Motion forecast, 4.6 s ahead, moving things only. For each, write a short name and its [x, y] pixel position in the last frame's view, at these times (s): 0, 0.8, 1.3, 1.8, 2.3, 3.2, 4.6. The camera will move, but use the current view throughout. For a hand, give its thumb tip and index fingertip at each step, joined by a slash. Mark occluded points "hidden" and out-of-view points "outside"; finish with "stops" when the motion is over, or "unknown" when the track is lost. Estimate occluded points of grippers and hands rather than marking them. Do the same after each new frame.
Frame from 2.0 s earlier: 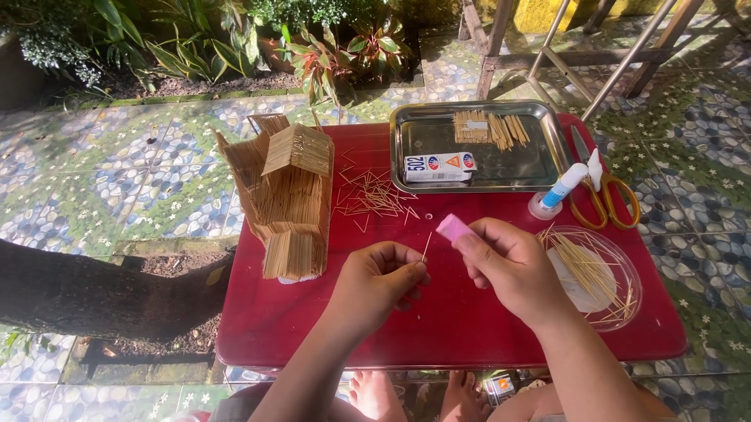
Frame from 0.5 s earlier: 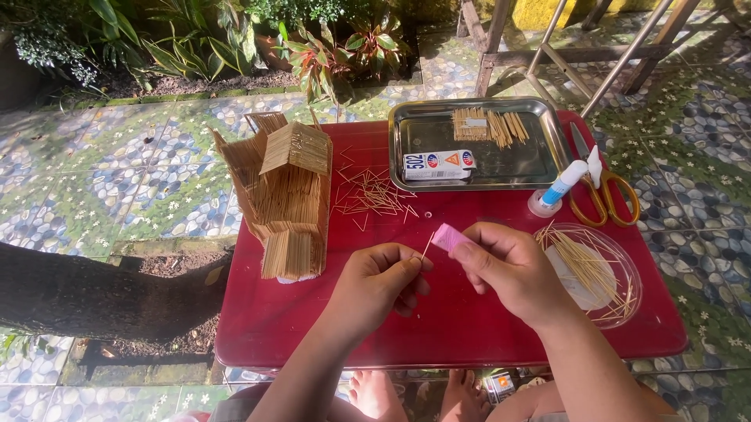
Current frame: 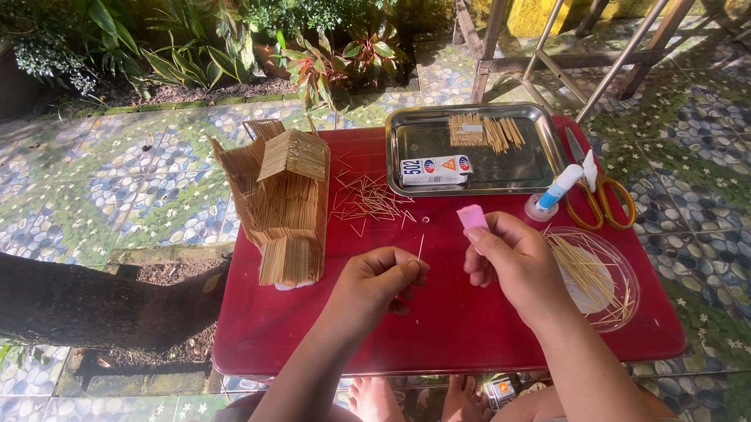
pink sanding block: [473, 219] [452, 281] [450, 281] [449, 281] [447, 282] [474, 261] [578, 233]
thin wooden toothpick: [419, 256] [425, 270] [424, 270] [424, 270] [424, 272] hidden hidden
left hand: [415, 262]/[423, 276] [425, 277]/[425, 286] [424, 271]/[425, 286] [425, 271]/[428, 284] [424, 269]/[425, 284] [364, 282]/[358, 284] [401, 263]/[402, 266]
right hand: [473, 232]/[466, 245] [418, 307]/[422, 242] [420, 306]/[423, 243] [417, 306]/[423, 245] [418, 307]/[421, 246] [455, 265]/[448, 232] [566, 239]/[581, 268]

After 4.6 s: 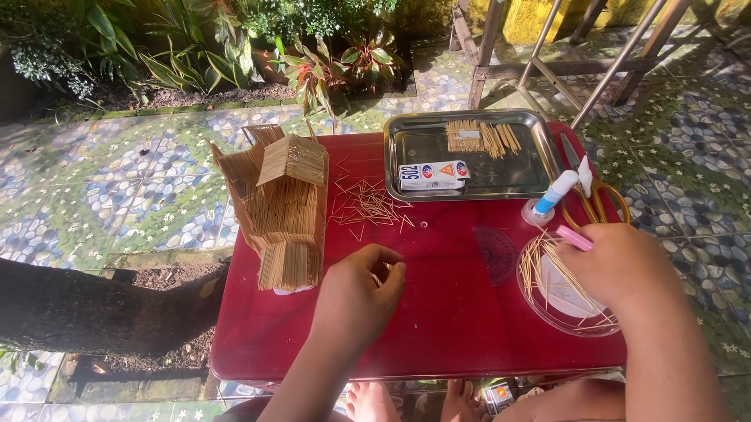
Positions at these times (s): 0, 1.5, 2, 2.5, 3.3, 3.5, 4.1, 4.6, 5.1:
pink sanding block: [574, 238] [437, 255] [436, 261] [434, 257] [467, 229] [448, 247] [432, 258] [434, 253] [442, 248]
left hand: [399, 268]/[400, 271] [430, 280]/[423, 284] [431, 285]/[427, 288] [423, 279]/[426, 291] [419, 273]/[415, 290] [415, 276]/[415, 280] [425, 285]/[419, 298] [420, 283]/[420, 295] [424, 290]/[420, 290]
right hand: [562, 244]/[577, 273] [441, 263]/[427, 269] [441, 265]/[454, 297] [436, 261]/[441, 291] [474, 233]/[445, 236] [457, 251]/[434, 269] [434, 265]/[455, 299] [438, 259]/[463, 294] [450, 250]/[451, 278]

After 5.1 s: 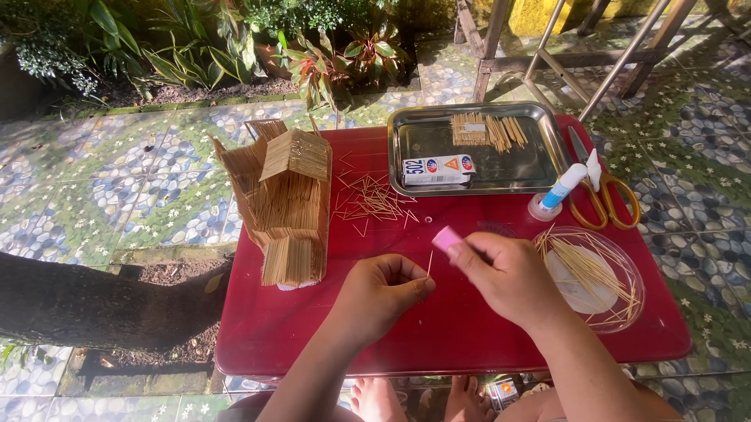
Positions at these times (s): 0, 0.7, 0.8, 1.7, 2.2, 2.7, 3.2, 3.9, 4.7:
pink sanding block: [448, 241] [490, 244] [478, 252] [459, 279] [457, 280] [455, 279] [454, 280] [457, 273] [464, 268]
left hand: [429, 285]/[425, 285] [432, 280]/[426, 283] [431, 276]/[424, 283] [432, 276]/[428, 289] [436, 280]/[427, 290] [430, 276]/[426, 287] [434, 278]/[429, 287] [389, 272]/[384, 271] [372, 285]/[370, 280]
right hand: [456, 244]/[457, 273] [476, 260]/[470, 249] [462, 271]/[460, 261] [427, 306]/[426, 244] [425, 306]/[423, 245] [427, 305]/[426, 248] [428, 304]/[427, 249] [435, 297]/[432, 238] [446, 277]/[439, 245]

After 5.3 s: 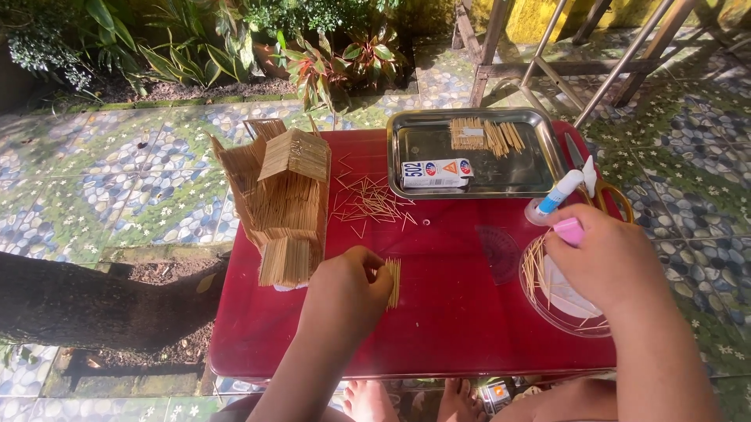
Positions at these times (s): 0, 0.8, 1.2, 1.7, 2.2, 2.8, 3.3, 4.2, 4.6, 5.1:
pink sanding block: [569, 231] [588, 252] [580, 247] [466, 269] [459, 254] [440, 251] [433, 266] [436, 253] [436, 260] [451, 238]
thin wooden toothpick: hidden hidden hidden [429, 261] [414, 254] [428, 271] [420, 277] [425, 268] [421, 268] [428, 270]
left hand: [387, 269]/[379, 274] [391, 261]/[393, 266] [391, 259]/[396, 265] [427, 267]/[427, 271] [418, 263]/[418, 260] [426, 279]/[424, 285] [426, 280]/[423, 289] [421, 274]/[422, 289] [422, 274]/[422, 285] [421, 280]/[418, 293]
right hand: [556, 237]/[550, 229] [579, 260]/[588, 288] [579, 244]/[596, 288] [429, 277]/[433, 294] [464, 261]/[448, 257] [442, 256]/[447, 279] [438, 271]/[438, 288] [437, 262]/[447, 278] [441, 266]/[439, 283] [456, 246]/[451, 248]

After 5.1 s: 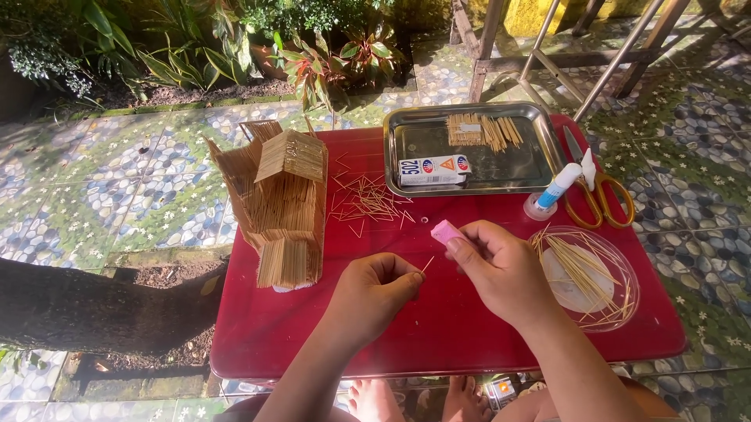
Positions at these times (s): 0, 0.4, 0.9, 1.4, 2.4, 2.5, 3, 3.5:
pink sanding block: [447, 234] [426, 265] [431, 256] [428, 264] [453, 230] [461, 222] [445, 238] [430, 264]
thin wooden toothpick: [425, 267] [404, 250] [419, 248] [429, 251] [430, 269] [426, 267] [430, 271] [425, 279]
left hand: [418, 277]/[416, 291] [413, 263]/[413, 270] [423, 267]/[417, 274] [424, 280]/[418, 288] stops
right hand: [452, 243]/[448, 244] [423, 268]/[418, 278] [433, 261]/[428, 270] [435, 272]/[428, 280] [455, 242]/[460, 251] [465, 232]/[460, 243] [450, 246]/[453, 263] [435, 272]/[429, 281]

